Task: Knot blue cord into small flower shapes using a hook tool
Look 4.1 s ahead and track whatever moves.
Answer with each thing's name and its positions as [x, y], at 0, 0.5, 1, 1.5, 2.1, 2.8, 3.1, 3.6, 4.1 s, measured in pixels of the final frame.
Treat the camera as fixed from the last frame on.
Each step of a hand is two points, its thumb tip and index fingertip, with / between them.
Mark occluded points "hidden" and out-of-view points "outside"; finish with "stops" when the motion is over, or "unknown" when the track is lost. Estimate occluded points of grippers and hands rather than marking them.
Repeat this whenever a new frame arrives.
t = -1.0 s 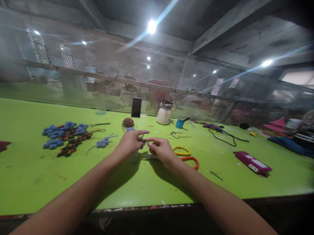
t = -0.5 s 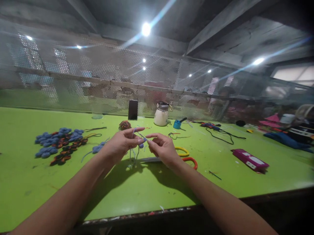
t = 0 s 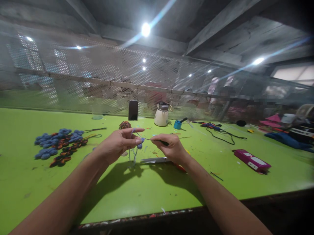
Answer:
crochet hook: [157, 141] [157, 141] [149, 142] [151, 146] [148, 144] [149, 140] [148, 141] [146, 141] [144, 144]
left hand: [143, 142]/[144, 130] [142, 142]/[144, 132] [142, 144]/[139, 139] [144, 141]/[140, 125] [146, 146]/[142, 123] [145, 143]/[139, 128] [143, 144]/[141, 130] stops
right hand: [154, 142]/[149, 141] [155, 143]/[151, 143] [151, 144]/[150, 145] [149, 143]/[144, 137] [147, 146]/[142, 141] [148, 142]/[144, 136] [149, 143]/[144, 137] [151, 145]/[144, 141] [156, 147]/[145, 144]

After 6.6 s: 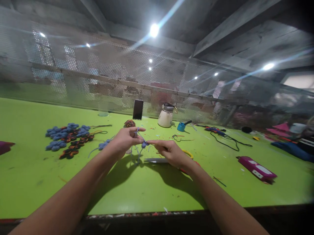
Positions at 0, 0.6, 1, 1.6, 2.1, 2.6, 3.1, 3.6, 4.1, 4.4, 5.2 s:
blue cord flower piece: [144, 144] [147, 142] [149, 140] [147, 143] [147, 142] [149, 141] [149, 140] [149, 141] [150, 142] stops
crochet hook: [149, 144] [153, 142] [154, 141] [151, 140] [149, 140] [154, 139] [154, 137] [153, 140] stops
left hand: [147, 141]/[146, 131] [146, 142]/[148, 135] [147, 141]/[150, 131] [149, 142]/[150, 131] [151, 141]/[150, 131] [151, 141]/[145, 123] [149, 139]/[146, 124] [149, 139]/[148, 123] [150, 140]/[146, 122] [151, 140]/[146, 124] [149, 140]/[147, 130]
right hand: [158, 149]/[147, 143] [155, 146]/[149, 138] [154, 144]/[149, 136] [160, 147]/[149, 139] [159, 146]/[148, 138] [156, 143]/[150, 136] [159, 144]/[152, 136] [159, 147]/[151, 140] stops

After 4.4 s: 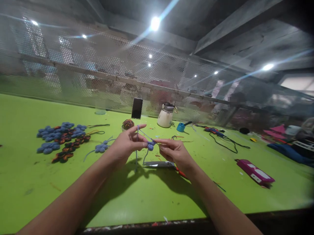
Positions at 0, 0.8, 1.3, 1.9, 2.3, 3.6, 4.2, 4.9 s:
crochet hook: [155, 142] [154, 143] [152, 144] [151, 145] [152, 144] [150, 146] [150, 147] [154, 147]
left hand: [151, 144]/[146, 125] [149, 145]/[147, 132] [148, 143]/[145, 132] [148, 144]/[145, 132] [148, 143]/[145, 131] [150, 144]/[146, 131] [150, 145]/[148, 132] [147, 144]/[152, 132]
right hand: [160, 148]/[153, 141] [159, 149]/[152, 143] [161, 149]/[152, 144] [162, 150]/[151, 145] [161, 150]/[151, 144] [163, 151]/[150, 145] [164, 154]/[149, 146] [156, 149]/[149, 145]

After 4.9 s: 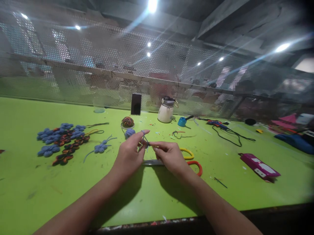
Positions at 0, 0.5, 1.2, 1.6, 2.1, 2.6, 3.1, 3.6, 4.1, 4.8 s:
blue cord flower piece: [147, 145] [148, 146] [142, 146] [145, 145] [145, 146] [144, 147] [143, 150] [144, 150] [148, 145] [146, 145]
crochet hook: [153, 146] [151, 145] [146, 144] [152, 145] [151, 145] [151, 146] [147, 148] [146, 148] [153, 145] [151, 144]
left hand: [144, 144]/[149, 131] [149, 143]/[141, 129] [143, 142]/[142, 130] [144, 144]/[146, 135] [145, 144]/[148, 135] [145, 146]/[146, 139] [143, 149]/[148, 137] [144, 150]/[147, 143] [147, 146]/[149, 136] [138, 141]/[140, 141]
right hand: [154, 149]/[148, 145] [153, 148]/[148, 144] [158, 152]/[146, 144] [154, 149]/[147, 141] [152, 149]/[146, 142] [153, 151]/[146, 144] [155, 153]/[145, 147] [155, 153]/[145, 148] [153, 146]/[148, 137] [153, 148]/[147, 141]

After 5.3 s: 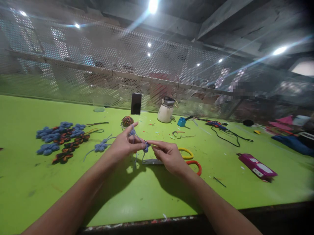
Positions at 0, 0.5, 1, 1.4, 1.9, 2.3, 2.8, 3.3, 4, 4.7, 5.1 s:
blue cord flower piece: [146, 148] [146, 152] [157, 147] [187, 122] [158, 135] [165, 131] [151, 143] [146, 149] stops
crochet hook: [153, 145] [150, 149] [159, 141] [188, 119] [162, 136] [168, 131] [154, 139] [150, 145] [152, 146] [150, 146] [150, 148]
left hand: [148, 145]/[138, 124] [148, 150]/[143, 122] [137, 139]/[137, 133] [129, 126]/[124, 140] [131, 129]/[120, 113] [126, 122]/[125, 134] [130, 126]/[128, 136] [151, 146]/[143, 119] [149, 146]/[140, 126] [149, 147]/[140, 125] [148, 148]/[148, 125]
right hand: [153, 149]/[146, 142] [150, 151]/[144, 148] [165, 149]/[159, 142] [187, 126]/[185, 119] [164, 136]/[159, 132] [169, 134]/[165, 128] [159, 145]/[154, 139] [153, 150]/[146, 145] [151, 147]/[147, 143] [151, 147]/[147, 148] [148, 147]/[148, 150]

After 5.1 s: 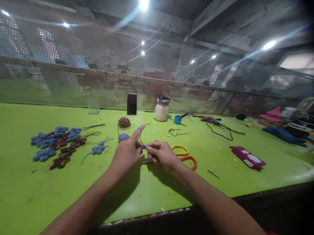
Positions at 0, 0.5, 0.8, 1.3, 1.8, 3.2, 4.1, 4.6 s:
crochet hook: [146, 148] [149, 144] [151, 143] [151, 143] [151, 144] [150, 140] [150, 147] [153, 148]
left hand: [144, 147]/[143, 126] [144, 146]/[141, 128] [144, 145]/[139, 126] [144, 144]/[139, 126] [143, 144]/[142, 128] [148, 144]/[146, 131] [148, 149]/[147, 132] [148, 144]/[147, 128]
right hand: [144, 147]/[145, 150] [150, 145]/[147, 144] [155, 145]/[152, 144] [156, 146]/[153, 145] [155, 146]/[153, 147] [151, 144]/[145, 138] [149, 149]/[144, 143] [149, 143]/[146, 133]

